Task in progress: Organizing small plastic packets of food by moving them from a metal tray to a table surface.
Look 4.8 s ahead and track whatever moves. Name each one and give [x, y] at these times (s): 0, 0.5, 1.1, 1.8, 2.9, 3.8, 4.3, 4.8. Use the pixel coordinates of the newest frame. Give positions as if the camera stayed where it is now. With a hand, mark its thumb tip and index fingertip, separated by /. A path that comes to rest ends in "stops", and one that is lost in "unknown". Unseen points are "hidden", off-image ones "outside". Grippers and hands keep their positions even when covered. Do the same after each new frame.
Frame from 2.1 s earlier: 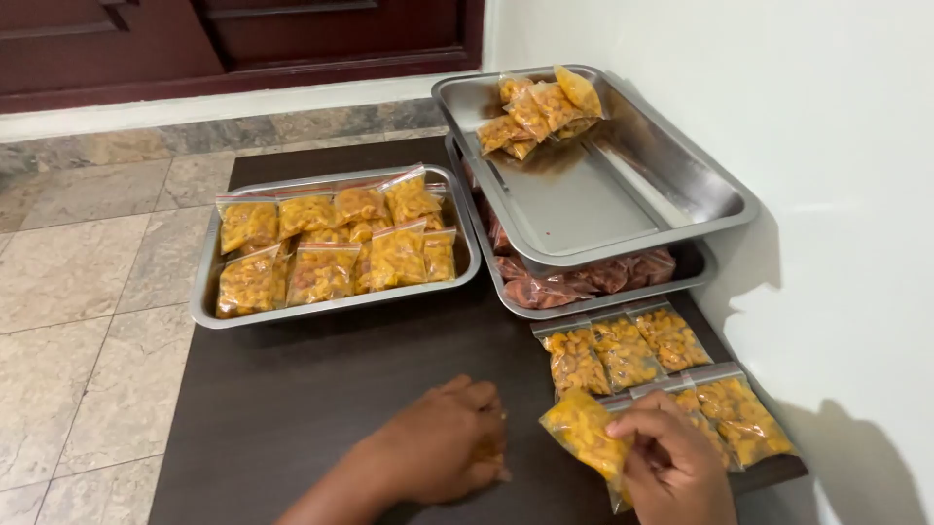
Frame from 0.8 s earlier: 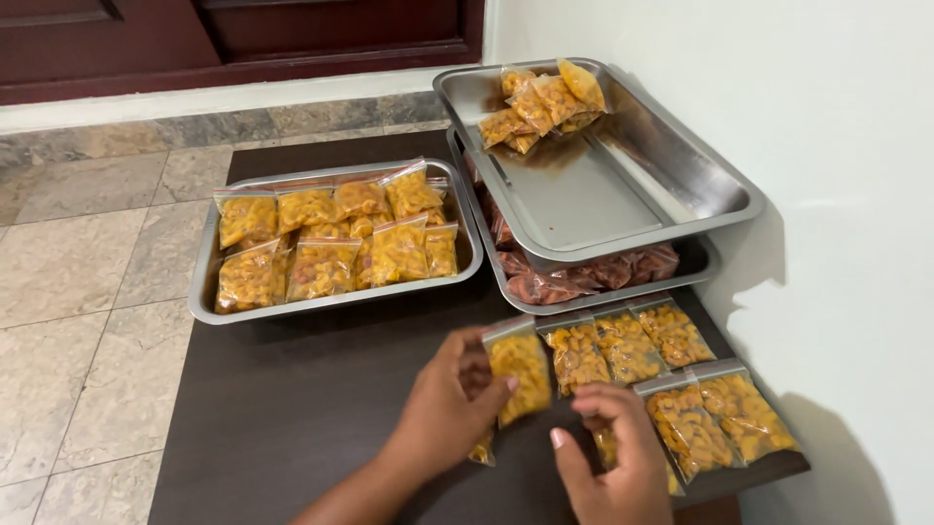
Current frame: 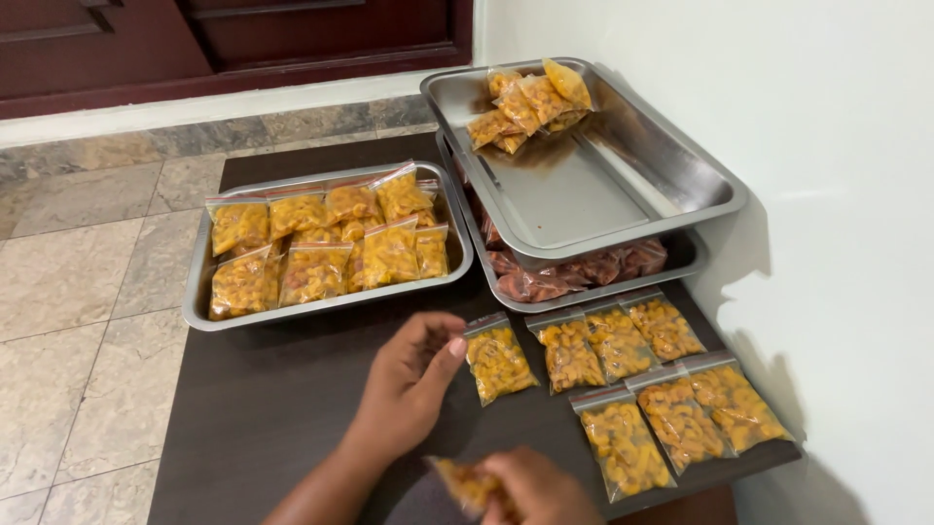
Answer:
small zip bag of yellow-brown food: [470, 486] [538, 412] [519, 426] [557, 435] [517, 446] [539, 458] stops
left hand: [460, 345]/[464, 332] [533, 427]/[536, 407] [525, 429]/[523, 405] [538, 441]/[561, 425] [478, 384]/[488, 380] [496, 391]/[504, 381] [493, 397]/[502, 386] [492, 398]/[499, 391]
right hand: [490, 502]/[477, 472] [555, 451]/[563, 382] [552, 449]/[567, 368] [589, 415]/[562, 399] [531, 467]/[533, 452] [548, 400]/[551, 367] [616, 371]/[609, 349] [673, 350]/[665, 330]

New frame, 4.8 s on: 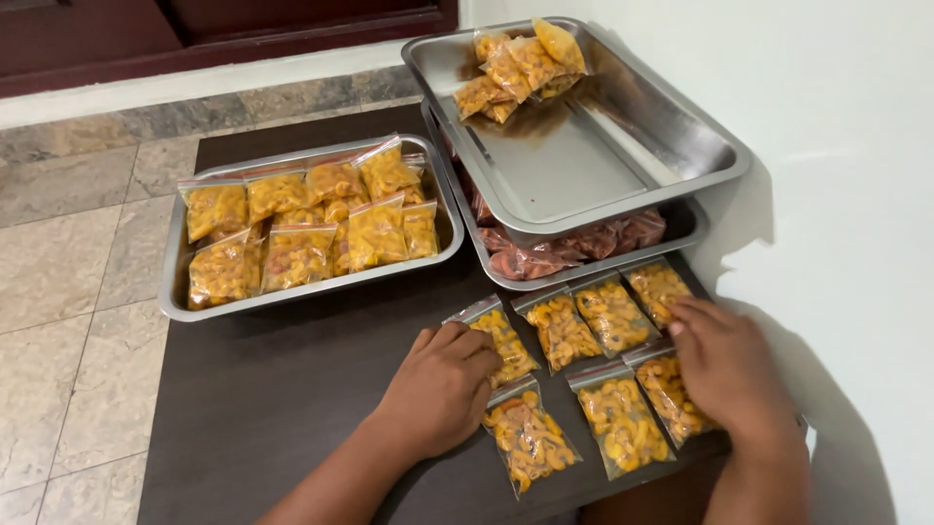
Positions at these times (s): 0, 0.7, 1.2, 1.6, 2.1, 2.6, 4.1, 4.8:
small zip bag of yellow food: [502, 340] [502, 340] [502, 340] [502, 340] [505, 349] [512, 385] [526, 413] [443, 328]
left hand: [490, 376]/[497, 369] [509, 417]/[530, 411] [533, 465]/[531, 447] [502, 383]/[502, 349] [493, 352]/[447, 292] [488, 401]/[485, 333] [522, 414]/[525, 367] [440, 361]/[450, 328]
right hand: [674, 322]/[666, 302] [671, 404]/[665, 399] [602, 410]/[606, 403] [599, 353]/[579, 313] [594, 379]/[584, 343] [558, 389]/[551, 342] [557, 398]/[557, 390] [557, 400]/[555, 355]

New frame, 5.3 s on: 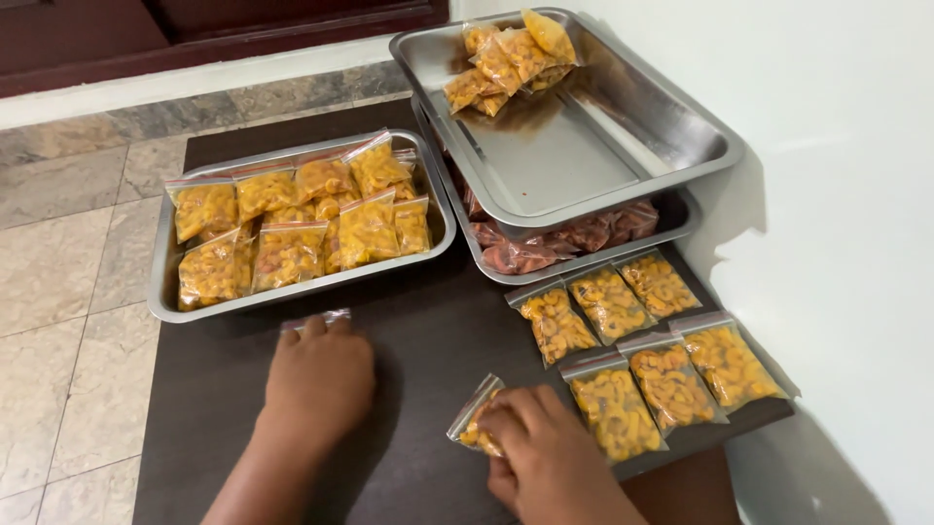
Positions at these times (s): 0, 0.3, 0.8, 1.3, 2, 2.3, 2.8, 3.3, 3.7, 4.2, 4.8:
small zip bag of yellow food: [315, 327] [284, 369] stops
small zip bag of yellow-brown food: [480, 419] [489, 418] [494, 382] [494, 418] [346, 326] [334, 362] stops
small zip bag of yellow food: [553, 321] [553, 321] [553, 321] [553, 321] [520, 340] [471, 390] [508, 422] [529, 415] [485, 395] [449, 377] [379, 342]
small zip bag of yellow food: [614, 410] [614, 410] [614, 410] [614, 410] [614, 410] [614, 410] [614, 410] [614, 410] [586, 409] [533, 376] [537, 411]
left hand: [346, 361]/[352, 352] [499, 394]/[506, 388] [501, 381]/[488, 405] [499, 379]/[499, 392] [420, 372]/[387, 359] [420, 358]/[428, 325] [506, 395]/[506, 401] [498, 375]/[506, 353] [460, 374]/[466, 376] [426, 350]/[449, 306] [520, 401]/[511, 409]
right hand: [502, 463]/[481, 425] [513, 409]/[506, 397] [566, 369]/[570, 361] [526, 393]/[520, 392] [488, 419]/[505, 374] [486, 436]/[492, 431] [524, 393]/[517, 392] [524, 389]/[520, 380] [575, 382]/[580, 393] [536, 414]/[535, 394] [563, 376]/[555, 378]

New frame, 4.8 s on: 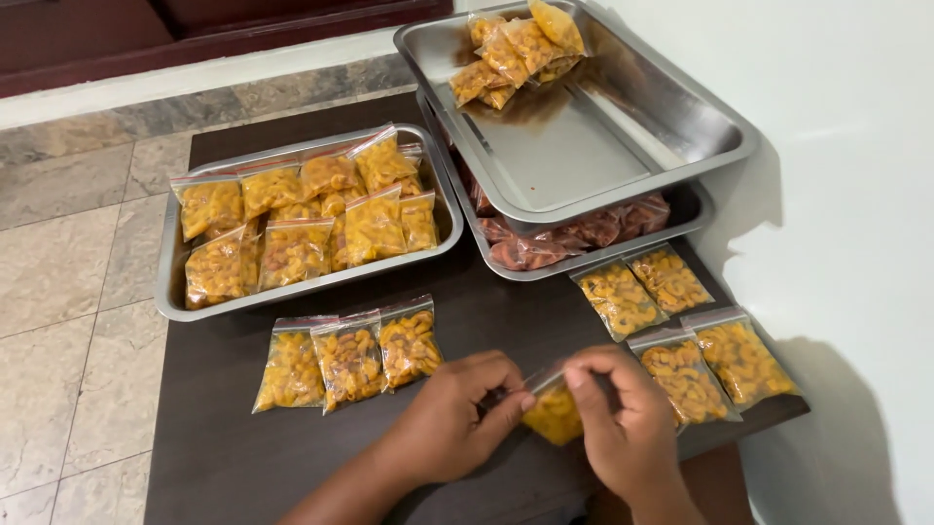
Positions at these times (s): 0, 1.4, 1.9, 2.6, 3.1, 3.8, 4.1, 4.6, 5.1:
small zip bag of yellow food: [553, 408] [438, 306] [435, 333] stops
small zip bag of yellow food: [619, 298] [535, 341] [536, 418] [537, 423] [537, 373] [500, 320] stops
small zip bag of yellow food: [683, 376] [683, 376] [683, 376] [683, 376] [665, 375] [559, 429] [560, 438] [560, 420] [546, 414]
left hand: [531, 396]/[522, 405] [486, 361]/[463, 346] [522, 390]/[520, 393] [525, 387]/[524, 356] [501, 356]/[502, 360] [546, 406]/[546, 401] [558, 441]/[526, 434] [526, 400]/[546, 418] [537, 394]/[536, 404]
right hand: [575, 371]/[566, 373] [543, 387]/[539, 355] [558, 398]/[538, 359] [524, 397]/[529, 382] [627, 358]/[634, 353] [576, 418]/[574, 415] [563, 404]/[555, 407] [517, 420]/[532, 389] [522, 447]/[531, 371]

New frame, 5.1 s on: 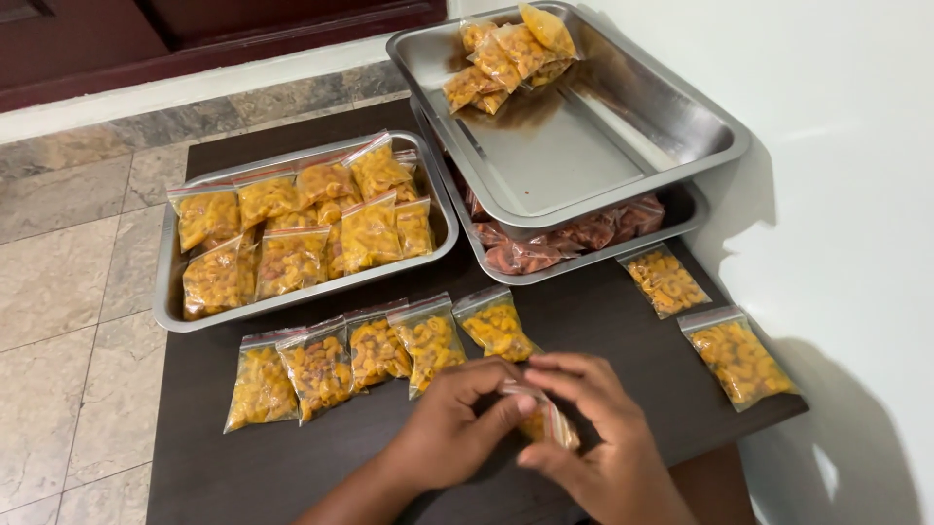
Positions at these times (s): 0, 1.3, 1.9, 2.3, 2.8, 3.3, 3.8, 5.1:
small zip bag of yellow food: [543, 419] [469, 469] stops
small zip bag of yellow food: [738, 359] [549, 416] [551, 411] [540, 438] [546, 407] [552, 332] stops
small zip bag of yellow food: [664, 280] [664, 280] [664, 280] [664, 280] [664, 280] [664, 280] [629, 360] [561, 430]
left hand: [534, 398]/[533, 408] [530, 423]/[546, 369] [538, 414]/[520, 422] [525, 398]/[521, 347] [512, 378]/[509, 381] [483, 352]/[484, 326] [524, 390]/[517, 313] [530, 410]/[527, 362]
right hand: [519, 452]/[527, 375] [529, 419]/[526, 398] [583, 369]/[579, 370] [544, 408]/[537, 404] [548, 429]/[550, 369] [629, 327]/[682, 268] [634, 377]/[642, 376] [566, 413]/[558, 409]

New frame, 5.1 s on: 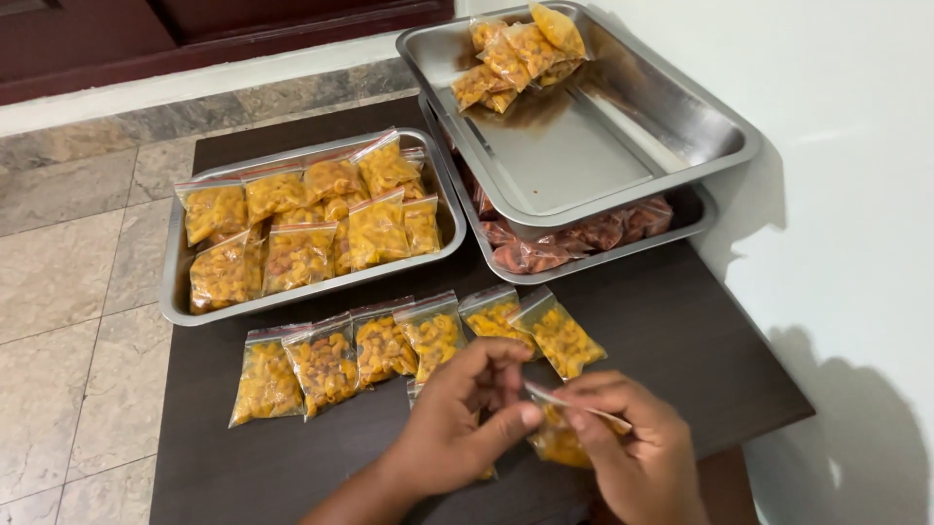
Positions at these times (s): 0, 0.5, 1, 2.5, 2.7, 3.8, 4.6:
small zip bag of yellow food: [432, 334] [432, 334] [432, 334] [432, 334] [432, 334] [432, 334] [347, 369]
small zip bag of yellow food: [496, 318] [496, 318] [496, 318] [496, 318] [496, 318] [496, 318] [455, 357]
small zip bag of yellow food: [569, 429] [541, 396] [558, 404] [537, 414] [539, 413] [639, 324] [664, 358]
left hand: [535, 409]/[533, 361] [518, 390]/[546, 403] [533, 406]/[500, 407] [545, 436]/[537, 354] [543, 426]/[543, 374] [495, 352]/[495, 326] [415, 324]/[430, 303]
right hand: [571, 412]/[563, 408] [512, 486]/[530, 376] [562, 445]/[575, 386] [570, 410]/[576, 386] [562, 418]/[568, 370] [626, 332]/[626, 317] [502, 356]/[516, 362]

